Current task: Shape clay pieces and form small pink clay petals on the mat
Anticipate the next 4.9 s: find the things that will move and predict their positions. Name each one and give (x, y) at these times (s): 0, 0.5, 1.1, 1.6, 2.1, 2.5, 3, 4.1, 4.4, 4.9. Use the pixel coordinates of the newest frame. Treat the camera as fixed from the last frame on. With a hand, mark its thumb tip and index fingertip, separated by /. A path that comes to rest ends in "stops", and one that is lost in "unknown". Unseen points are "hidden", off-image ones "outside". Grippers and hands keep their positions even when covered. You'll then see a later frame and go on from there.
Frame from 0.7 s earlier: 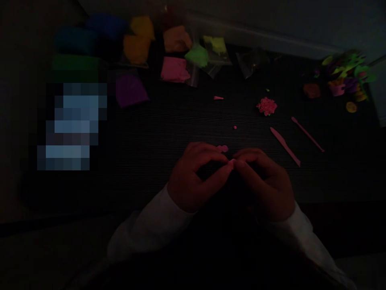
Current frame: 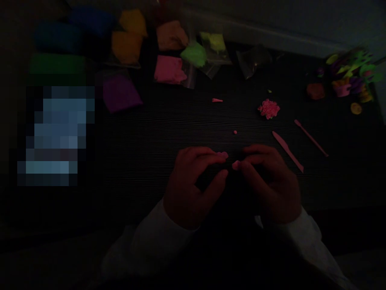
small pink clay petal: (236, 165) (229, 155) stops
left hand: (221, 173)/(224, 160) (214, 169)/(219, 162) (220, 171)/(225, 157) (221, 171)/(225, 155) (224, 174)/(229, 154) (223, 175)/(228, 153) (223, 173)/(227, 153) (223, 172)/(229, 154) stops
right hand: (243, 167)/(240, 165) (235, 157)/(236, 157) (234, 157)/(236, 156) (235, 157)/(237, 155) (242, 157)/(241, 154) (241, 168)/(235, 156) (241, 168)/(237, 158) (240, 167)/(235, 158) stops

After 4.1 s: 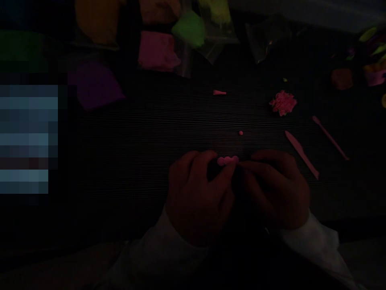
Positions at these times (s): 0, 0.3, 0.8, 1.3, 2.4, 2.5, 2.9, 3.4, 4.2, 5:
left hand: (227, 182)/(234, 160) (229, 184)/(237, 162) (228, 184)/(235, 162) (225, 183)/(228, 163) stops
right hand: (247, 175)/(241, 164) (247, 175)/(242, 163) (248, 172)/(242, 161) (248, 138)/(240, 128) (252, 154)/(245, 136) (252, 154)/(244, 136) (248, 154)/(243, 136) (247, 154)/(242, 136) (248, 155)/(242, 136) (250, 155)/(244, 137)

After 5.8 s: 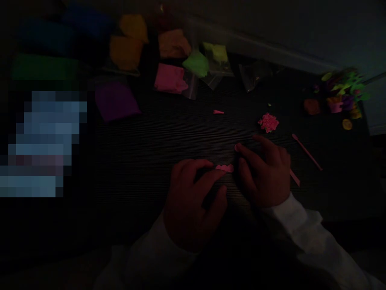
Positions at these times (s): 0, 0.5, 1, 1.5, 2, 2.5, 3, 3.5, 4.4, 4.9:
right hand: (243, 163)/(240, 147) (244, 164)/(241, 148) (237, 168)/(237, 148) (236, 166)/(238, 144) (236, 166)/(237, 147) (237, 166)/(238, 146) (240, 167)/(239, 147) (248, 162)/(245, 147) (241, 151)/(240, 147) (240, 153)/(239, 147)

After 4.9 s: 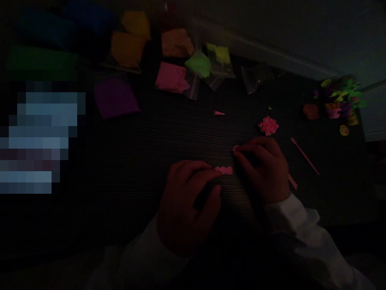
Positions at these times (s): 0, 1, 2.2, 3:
small round pink clay piece: (236, 149) (236, 148) (246, 204) (237, 172)
left hand: (216, 188)/(221, 173) (216, 190)/(221, 175) (245, 206)/(237, 186) (219, 190)/(227, 175)
right hand: (240, 155)/(239, 149) (242, 155)/(238, 150) (255, 214)/(253, 201) (244, 177)/(244, 173)

